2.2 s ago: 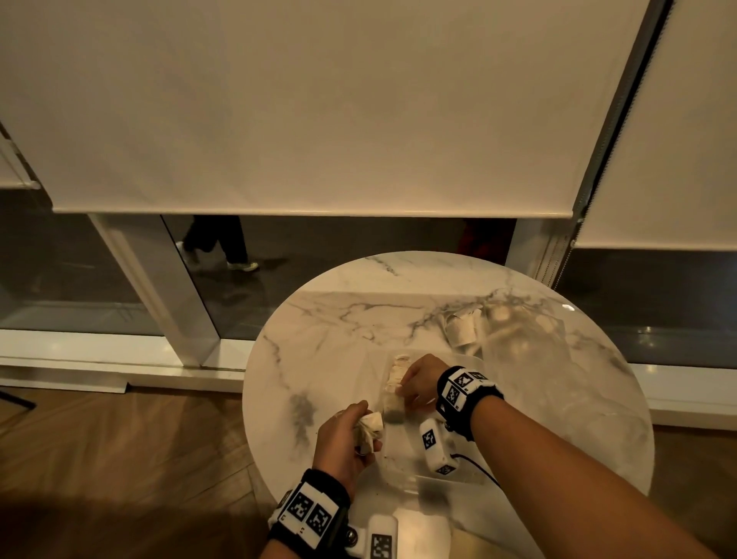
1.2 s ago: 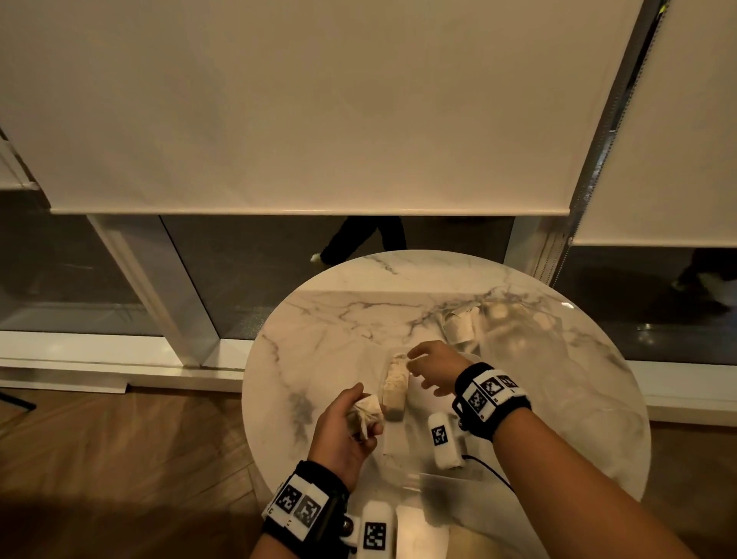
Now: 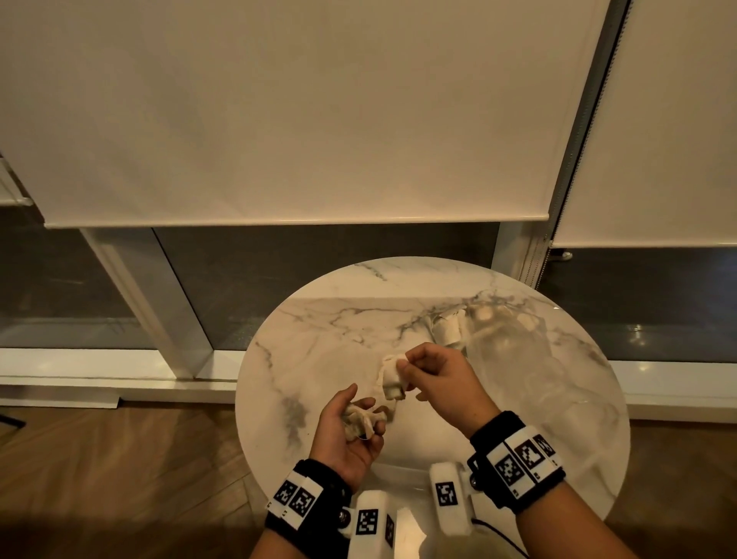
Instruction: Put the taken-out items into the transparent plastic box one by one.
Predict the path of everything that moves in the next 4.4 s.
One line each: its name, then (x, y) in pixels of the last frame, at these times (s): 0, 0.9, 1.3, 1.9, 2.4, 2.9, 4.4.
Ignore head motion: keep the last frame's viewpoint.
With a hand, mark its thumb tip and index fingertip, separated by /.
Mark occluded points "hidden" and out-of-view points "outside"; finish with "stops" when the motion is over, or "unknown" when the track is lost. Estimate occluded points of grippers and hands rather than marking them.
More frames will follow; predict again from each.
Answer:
small bunch of white tea bags: (360, 422) (342, 429) (360, 426) (353, 431) (350, 431) (350, 434) (361, 412)
white tea bag: (393, 378) (387, 389) (370, 376) (390, 373) (384, 409) (383, 409) hidden
left hand: (364, 387)/(375, 405) (342, 398)/(352, 411) (375, 390)/(372, 400) (365, 399)/(359, 411) (359, 401)/(355, 411) (361, 405)/(355, 415) (351, 384)/(366, 399)
right hand: (399, 362)/(402, 369) (390, 382)/(390, 385) (376, 367)/(373, 368) (398, 362)/(398, 367) (380, 400)/(381, 397) (386, 392)/(387, 391) (379, 401)/(389, 405)

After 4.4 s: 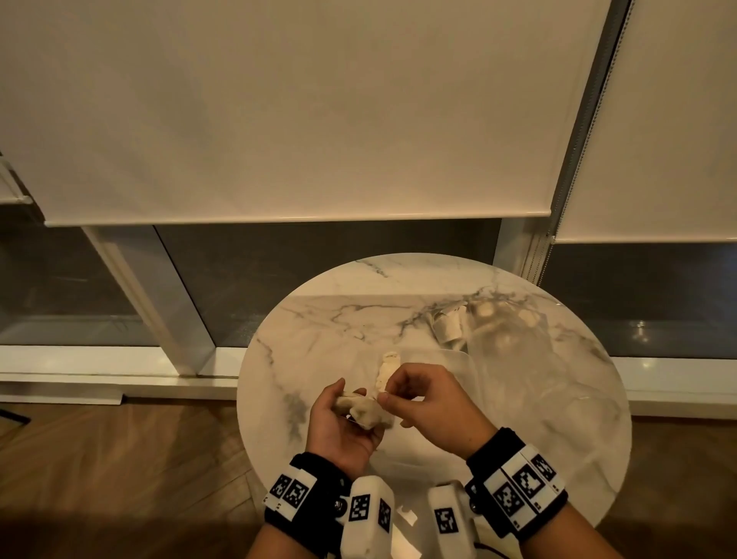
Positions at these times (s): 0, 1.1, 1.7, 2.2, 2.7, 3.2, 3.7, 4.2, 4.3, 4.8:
small bunch of white tea bags: (360, 408) (316, 410) (322, 411) (331, 409) (366, 402) (367, 404) (343, 423) (339, 424) (343, 423) (353, 410)
white tea bag: hidden hidden hidden hidden hidden hidden (395, 396) (388, 399) (387, 394) (384, 378)
left hand: (351, 381)/(366, 395) (309, 387)/(324, 398) (315, 388)/(330, 400) (326, 384)/(341, 398) (362, 377)/(379, 390) (366, 378)/(385, 388) (354, 393)/(353, 403) (349, 399)/(349, 409) (352, 398)/(355, 407) (359, 394)/(360, 395)
right hand: (379, 397)/(388, 401) (383, 405)/(381, 401) (382, 392)/(388, 395) (385, 402)/(380, 405) (384, 415)/(386, 395) (385, 409)/(388, 407) (399, 387)/(400, 390) (391, 396)/(389, 390) (391, 388)/(389, 383) (389, 374)/(390, 364)

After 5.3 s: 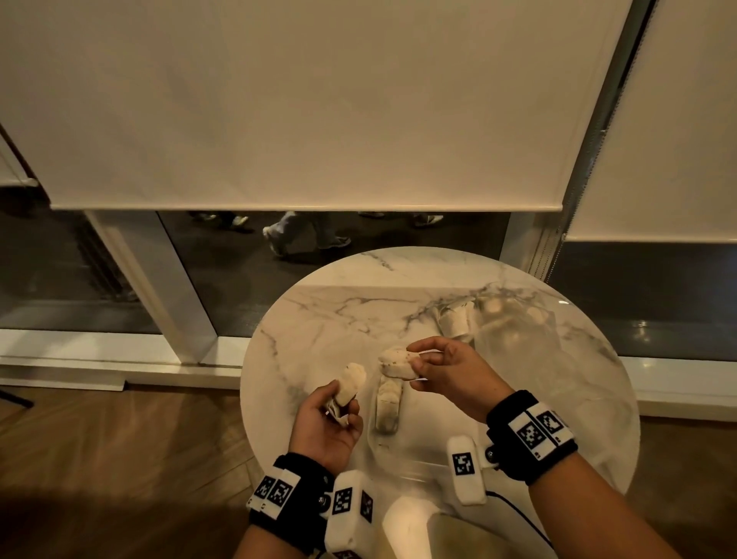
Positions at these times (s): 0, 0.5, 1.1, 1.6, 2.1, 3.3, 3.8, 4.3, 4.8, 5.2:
small bunch of white tea bags: (346, 392) (347, 393) (342, 398) (345, 400) (342, 400) (343, 400) (347, 398) (352, 410) (348, 417) (346, 427)
white tea bag: (398, 364) (400, 349) (437, 360) (419, 380) (392, 406) (385, 426) hidden hidden hidden hidden
white tea bag: hidden hidden hidden hidden hidden hidden hidden (373, 385) (397, 367) (396, 406)
left hand: (344, 385)/(350, 387) (348, 386)/(355, 387) (342, 389)/(350, 391) (344, 391)/(351, 393) (341, 391)/(348, 394) (341, 391)/(348, 395) (346, 389)/(353, 394) (365, 385)/(369, 389) (355, 389)/(361, 394) (356, 404)/(357, 406)
right hand: (412, 363)/(409, 355) (413, 366)/(409, 321) (432, 348)/(440, 336) (424, 367)/(427, 371) (398, 393)/(400, 396) (394, 406)/(389, 412) (387, 401)/(374, 400) (384, 373)/(387, 378) (399, 361)/(403, 366) (400, 391)/(400, 395)

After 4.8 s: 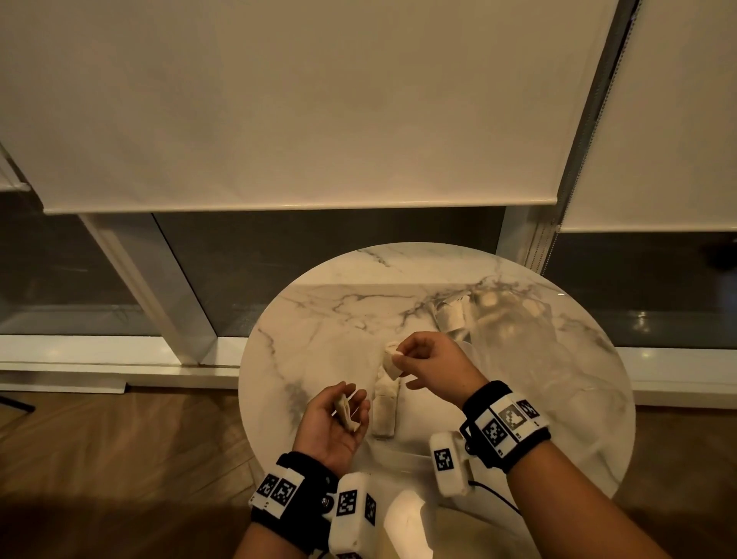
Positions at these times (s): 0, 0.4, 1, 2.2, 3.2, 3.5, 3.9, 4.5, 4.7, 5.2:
small bunch of white tea bags: (344, 413) (343, 423) (341, 430) (359, 440) hidden hidden hidden hidden hidden hidden
white tea bag: (393, 362) (392, 401) (384, 426) (380, 434) hidden hidden hidden hidden hidden hidden
white tea bag: hidden hidden hidden hidden (370, 387) (377, 385) (395, 398) (392, 434) stops
left hand: (351, 385)/(357, 390) (352, 400)/(353, 402) (352, 407)/(352, 408) (368, 427)/(365, 417) (358, 378)/(358, 370) (367, 387)/(361, 383) (369, 421)/(371, 403) (374, 422)/(384, 420) (381, 428)/(385, 437) (380, 421)/(379, 417)
right hand: (394, 356)/(398, 361) (396, 386)/(396, 390) (384, 416)/(382, 408) (382, 433)/(375, 436) (370, 393)/(378, 399) (390, 375)/(391, 378) (401, 384)/(405, 392) (393, 427)/(395, 429) (396, 428)/(400, 430) (389, 432)/(390, 430)

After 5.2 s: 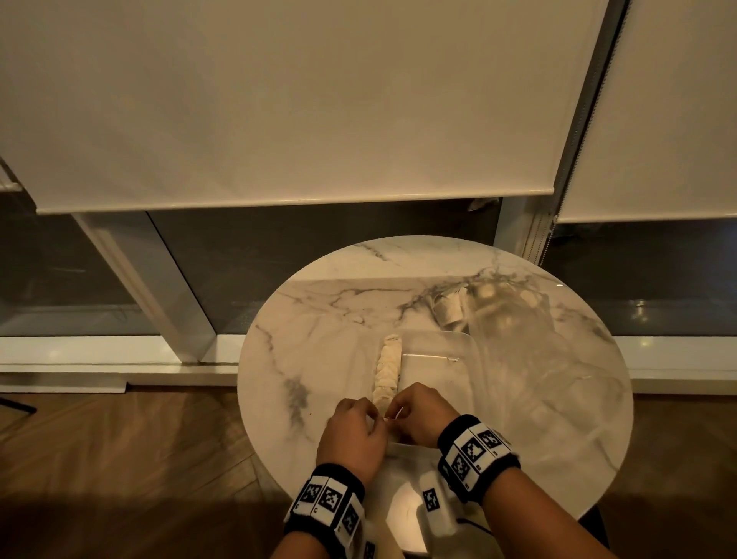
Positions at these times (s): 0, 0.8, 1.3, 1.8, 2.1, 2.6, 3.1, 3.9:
transparent plastic box: (420, 395) (420, 395) (420, 395) (420, 395) (420, 395) (420, 395) (420, 395) (405, 392)
left hand: (378, 414)/(378, 410) (388, 423)/(379, 455) (388, 424)/(383, 426) (372, 422)/(360, 392) (357, 410)/(365, 414) (383, 420)/(374, 415) (360, 409)/(363, 419) (348, 409)/(351, 426)
right hand: (387, 425)/(389, 423) (412, 415)/(399, 419) (403, 430)/(387, 433) (414, 424)/(400, 425) (412, 423)/(394, 425) (403, 439)/(386, 449) (411, 416)/(399, 414) (381, 437)/(361, 437)

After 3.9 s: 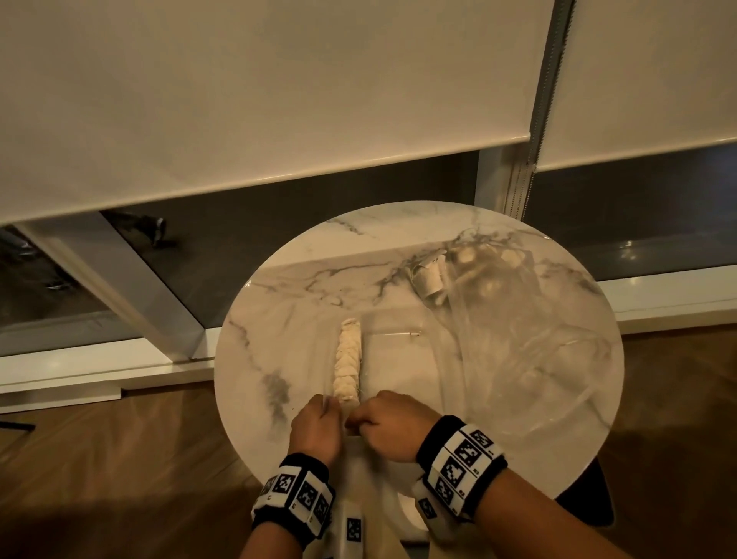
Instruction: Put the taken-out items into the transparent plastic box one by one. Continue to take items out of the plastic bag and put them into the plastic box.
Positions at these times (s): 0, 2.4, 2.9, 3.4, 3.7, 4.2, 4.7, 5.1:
clear plastic bag: (506, 308) (475, 283) (488, 296) (483, 309) (490, 356) (474, 326) stops
large tangled bunch of tea bags: hidden hidden (496, 316) (504, 339) (508, 310) (447, 272) (368, 351) (355, 371)
left hand: (330, 400)/(335, 417) (452, 360)/(484, 312) (450, 362)/(473, 329) (430, 326)/(457, 336) (435, 341)/(474, 370) (391, 329)/(435, 338) (350, 325)/(382, 328) (359, 341)/(389, 342)

